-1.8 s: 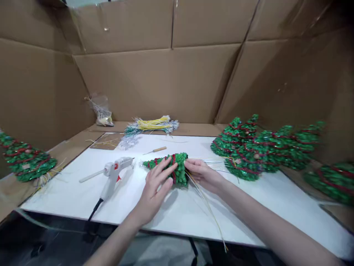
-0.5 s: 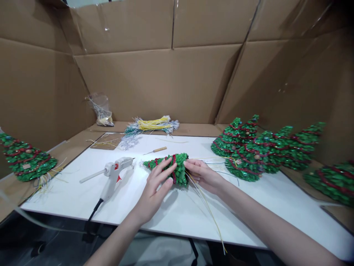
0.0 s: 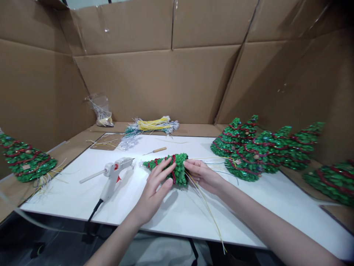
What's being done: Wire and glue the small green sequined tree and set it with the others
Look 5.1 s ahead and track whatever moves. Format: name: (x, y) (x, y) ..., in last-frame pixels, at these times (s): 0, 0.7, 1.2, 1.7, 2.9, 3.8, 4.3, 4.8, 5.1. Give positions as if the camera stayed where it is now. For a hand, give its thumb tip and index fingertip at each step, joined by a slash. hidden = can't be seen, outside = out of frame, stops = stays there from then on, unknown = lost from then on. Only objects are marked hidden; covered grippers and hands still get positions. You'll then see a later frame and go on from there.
small green sequined tree: (170, 168) (170, 168) (171, 168) (171, 168) (171, 168) (174, 169) (177, 166) stops
yellow wire with LED: (176, 142) (176, 142) (176, 142) (176, 142) (176, 142) hidden hidden (187, 135) (191, 132)
left hand: (173, 179)/(177, 164) (173, 181)/(178, 165) (173, 180)/(177, 164) (174, 180)/(178, 165) (175, 182)/(179, 164) (186, 131)/(188, 135) unknown
right hand: (183, 163)/(184, 170) (184, 163)/(186, 171) (184, 163)/(187, 171) (184, 163)/(186, 170) (184, 163)/(188, 170) (184, 163)/(192, 169) (187, 161)/(193, 167) (187, 161)/(192, 169) (194, 154)/(197, 163)

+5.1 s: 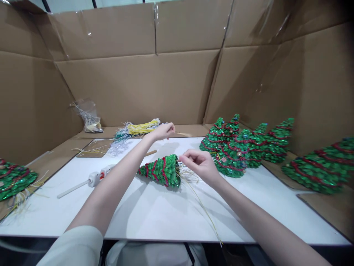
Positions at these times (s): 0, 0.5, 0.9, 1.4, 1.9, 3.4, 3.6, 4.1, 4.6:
small green sequined tree: (163, 171) (161, 171) (160, 172) (160, 173) (161, 177) stops
yellow wire with LED: (179, 134) (149, 116) (141, 136) (120, 161) (132, 166) (130, 171) (130, 170) (128, 173) (127, 173)
left hand: (173, 132)/(175, 133) (165, 110)/(176, 128) (158, 126)/(164, 143) (154, 155)/(149, 153) (160, 165)/(160, 163) (161, 167)/(160, 166) (161, 166)/(160, 167) (163, 170)/(161, 170) (163, 169)/(159, 170)
right hand: (178, 157)/(182, 165) (177, 154)/(178, 169) (171, 157)/(185, 171) (172, 168)/(184, 172) (173, 181)/(184, 179) (174, 181)/(184, 181) (180, 162)/(184, 173) (175, 163)/(183, 172) (172, 167)/(182, 173)

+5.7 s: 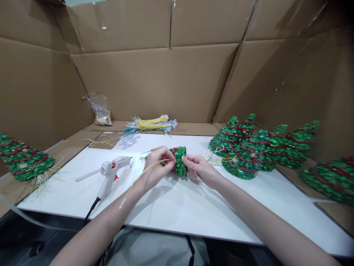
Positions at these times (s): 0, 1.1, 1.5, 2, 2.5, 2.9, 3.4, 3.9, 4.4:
yellow wire with LED: (144, 171) (151, 172) (151, 178) (156, 200) (162, 208) (154, 194) (149, 169) (151, 168) (157, 161)

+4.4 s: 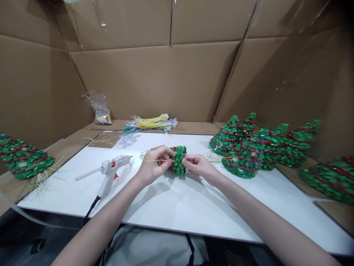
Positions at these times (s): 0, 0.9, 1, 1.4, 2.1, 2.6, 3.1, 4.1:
yellow wire with LED: (157, 160) (162, 163) (161, 162) (164, 161) (166, 161) (193, 176) (196, 182) (197, 182)
left hand: (171, 161)/(175, 158) (172, 163)/(176, 159) (170, 161)/(174, 158) (172, 160)/(175, 158) (173, 161)/(176, 159) (166, 157)/(170, 156) (173, 162)/(174, 157) (166, 157)/(167, 163)

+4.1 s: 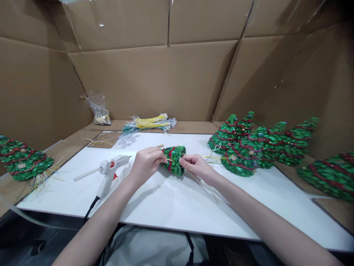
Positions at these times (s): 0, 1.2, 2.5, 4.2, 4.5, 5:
yellow wire with LED: (196, 181) (194, 182) (197, 192) (195, 193) stops
white hot glue gun: (111, 168) (111, 168) (111, 168) (112, 168) (114, 167) (139, 180)
left hand: (165, 157)/(166, 163) (166, 160)/(166, 163) (168, 163)/(166, 166) (114, 187)/(105, 184) (119, 176)/(119, 174) (142, 187)/(143, 187)
right hand: (178, 159)/(189, 168) (180, 160)/(184, 166) (175, 164)/(181, 168) stops

